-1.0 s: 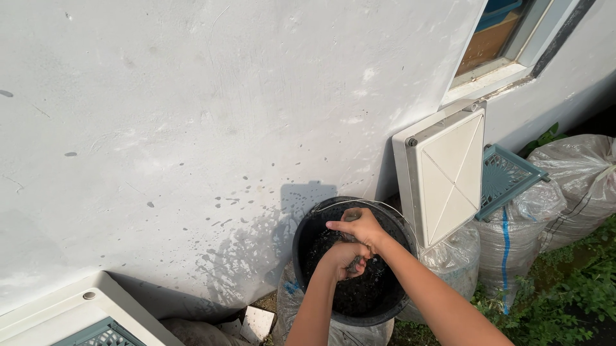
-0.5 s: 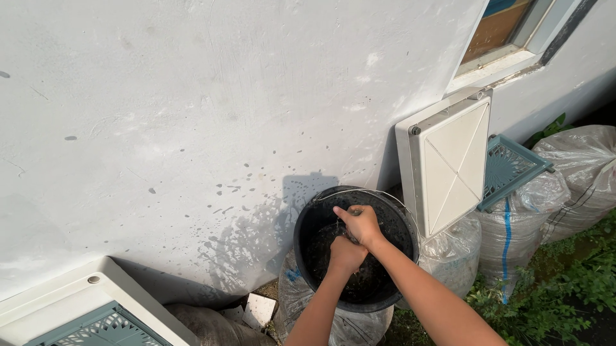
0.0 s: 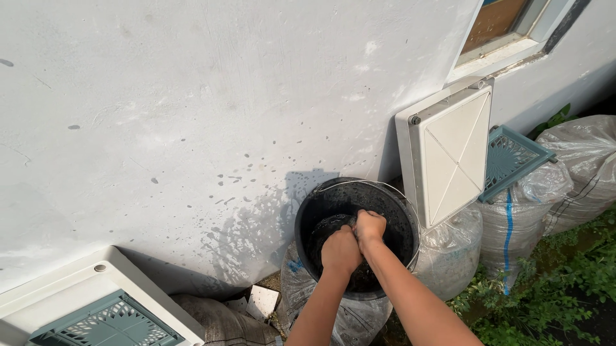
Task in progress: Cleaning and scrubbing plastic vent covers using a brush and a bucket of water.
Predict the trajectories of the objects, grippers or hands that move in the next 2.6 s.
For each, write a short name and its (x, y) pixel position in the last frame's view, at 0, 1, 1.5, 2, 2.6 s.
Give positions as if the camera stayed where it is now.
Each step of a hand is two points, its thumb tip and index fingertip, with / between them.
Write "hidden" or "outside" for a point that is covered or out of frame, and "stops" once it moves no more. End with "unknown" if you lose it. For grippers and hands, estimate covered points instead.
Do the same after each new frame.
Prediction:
left hand: (356, 243)/(347, 237) (364, 244)/(354, 246) (356, 237)/(346, 238) (343, 232)/(337, 221) (358, 252)/(341, 214)
right hand: (359, 212)/(358, 217) (338, 197)/(354, 217) (357, 194)/(356, 212) (348, 191)/(354, 205) (367, 228)/(363, 211)

